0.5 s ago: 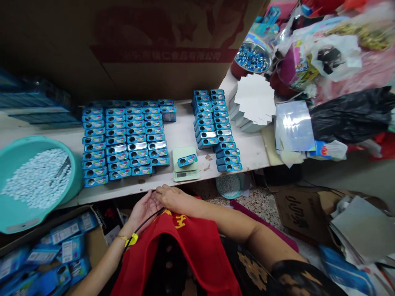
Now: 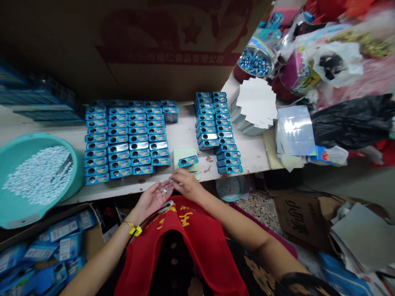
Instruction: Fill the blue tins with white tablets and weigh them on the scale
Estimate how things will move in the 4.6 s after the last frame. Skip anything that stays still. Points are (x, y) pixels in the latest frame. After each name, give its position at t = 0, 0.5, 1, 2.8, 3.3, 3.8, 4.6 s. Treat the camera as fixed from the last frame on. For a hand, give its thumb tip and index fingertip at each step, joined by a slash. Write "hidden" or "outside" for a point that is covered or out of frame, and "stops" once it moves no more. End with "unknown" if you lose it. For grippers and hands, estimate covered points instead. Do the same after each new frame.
blue tin: (188, 161) (188, 161) (188, 161) (188, 161) (188, 161) (188, 161) (180, 134)
handful of white tablets: hidden hidden hidden hidden (55, 180) (84, 185) (138, 195)
left hand: (161, 182)/(167, 181) (159, 185)/(166, 183) (155, 191)/(163, 188) (74, 176)/(67, 175) (61, 174)/(57, 173) unknown
right hand: (172, 181)/(168, 180) (172, 182)/(168, 180) (158, 204)/(156, 205) (177, 148)/(175, 148) (184, 163)/(181, 160) (159, 207)/(156, 207) (185, 138)/(182, 130)

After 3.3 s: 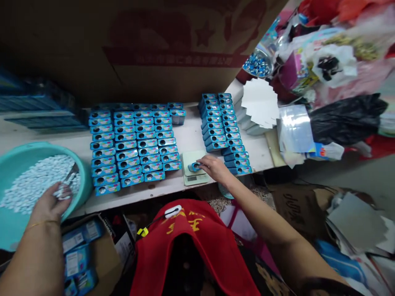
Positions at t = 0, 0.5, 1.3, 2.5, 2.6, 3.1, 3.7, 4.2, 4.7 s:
blue tin: (196, 166) (196, 166) (191, 137) (180, 119) stops
blue tin: (218, 146) (218, 146) (218, 146) (200, 164) (202, 165) stops
handful of white tablets: (62, 192) (97, 196) (158, 204) (169, 205) (170, 204) (173, 210) (183, 193) (179, 196) (175, 209)
right hand: (200, 167)/(197, 164) (182, 214)/(178, 214) (197, 141)/(193, 133) (205, 168)/(200, 167) (198, 175)/(193, 172) (182, 208)/(179, 207) (196, 180)/(192, 180) (203, 164)/(197, 162) (183, 207)/(180, 208)

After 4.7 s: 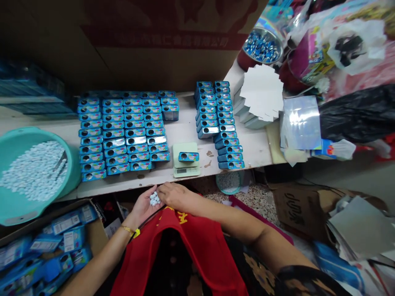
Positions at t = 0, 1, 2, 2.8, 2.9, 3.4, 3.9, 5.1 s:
blue tin: (188, 157) (186, 157) (182, 166) (185, 155) (184, 155) (185, 155) (185, 155) (173, 125)
handful of white tablets: (154, 199) (158, 191) (169, 175) (163, 175) (161, 179) (166, 200) (150, 199) (126, 197)
left hand: (158, 188)/(160, 189) (161, 182)/(166, 179) (171, 164)/(174, 166) (166, 170)/(170, 166) (165, 174)/(169, 169) (166, 197)/(170, 195) (153, 192)/(156, 185) (128, 189)/(131, 186)
right hand: (162, 198)/(160, 199) (187, 165)/(185, 157) (189, 173)/(183, 161) (188, 159)/(188, 150) (186, 161)/(185, 151) (168, 199)/(162, 196) (187, 156)/(183, 155) (177, 129)/(174, 121)

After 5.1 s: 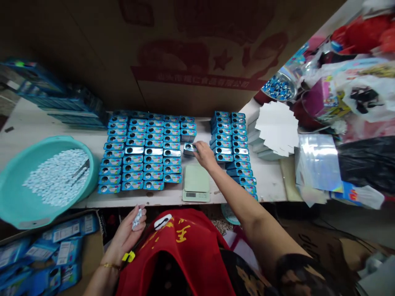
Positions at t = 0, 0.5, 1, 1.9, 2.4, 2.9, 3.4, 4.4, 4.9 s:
blue tin: (191, 149) (190, 140) stops
blue tin: (224, 158) (222, 158) (199, 185) (205, 188) stops
handful of white tablets: (138, 218) (142, 216) (160, 218) (165, 236) (182, 208) (176, 206) (164, 218) (176, 218) (180, 203)
left hand: (140, 209)/(144, 206) (147, 208)/(150, 205) (163, 211)/(166, 205) (173, 229)/(176, 218) (188, 203)/(193, 194) (182, 200)/(186, 190) (168, 207)/(173, 204) (180, 204)/(183, 207) (184, 194)/(191, 192)
right hand: (194, 153)/(192, 146) (222, 163)/(221, 161) (202, 188)/(198, 187) (172, 232)/(170, 225) (191, 204)/(185, 198) (200, 186)/(195, 184) (203, 196)/(197, 194) (182, 218)/(178, 215) (198, 190)/(194, 188)

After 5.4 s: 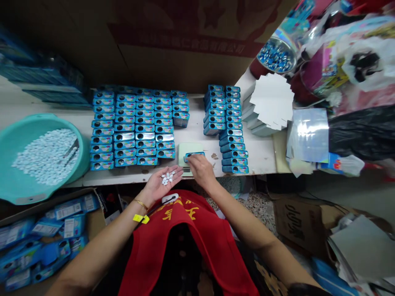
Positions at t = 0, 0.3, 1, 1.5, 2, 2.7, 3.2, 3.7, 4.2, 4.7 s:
blue tin: (194, 156) (194, 156) (194, 156) (194, 156) (194, 156) (194, 156) (192, 149) (181, 126) stops
blue tin: (216, 127) (216, 127) (216, 127) (216, 127) (216, 127) (216, 127) (216, 127) (212, 127) (196, 150) (195, 156)
handful of white tablets: (168, 177) (159, 190) (165, 188) (167, 180) (155, 183) (151, 184) (142, 183) (142, 182) (155, 181) (159, 186)
left hand: (169, 169)/(176, 165) (163, 179)/(170, 178) (169, 179)/(169, 179) (168, 174)/(175, 172) (157, 177)/(162, 173) (152, 178)/(157, 173) (143, 177)/(147, 171) (142, 177)/(147, 170) (157, 176)/(161, 172) (160, 174)/(165, 176)
right hand: (187, 164)/(183, 161) (164, 193)/(160, 190) (172, 188)/(166, 186) (192, 157)/(189, 156) (210, 152)/(208, 150) (201, 161)/(203, 146) (196, 153)/(194, 145) (206, 129)/(205, 123) (203, 151)/(199, 151) (164, 187)/(159, 183)

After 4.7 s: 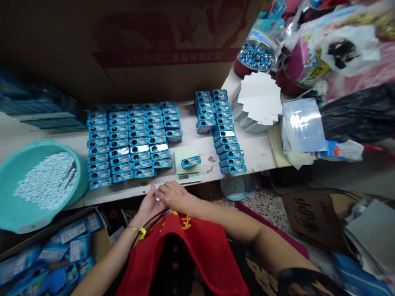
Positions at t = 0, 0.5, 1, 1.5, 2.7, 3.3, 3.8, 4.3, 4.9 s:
handful of white tablets: (157, 198) (159, 203) (166, 189) (167, 190) hidden hidden hidden hidden hidden
handful of white tablets: hidden hidden hidden hidden hidden hidden (36, 196) (144, 196) (173, 185)
left hand: (158, 185)/(162, 187) (162, 191)/(164, 191) (168, 179)/(174, 178) (164, 179)/(174, 177) (63, 193)/(59, 196) unknown
right hand: (162, 199)/(157, 195) (163, 203)/(162, 202) (185, 171)/(181, 171) (175, 185)/(170, 182) (193, 172)/(189, 168) (186, 186)/(183, 182) (191, 191)/(187, 188) (151, 204)/(147, 198) (178, 184)/(175, 182)

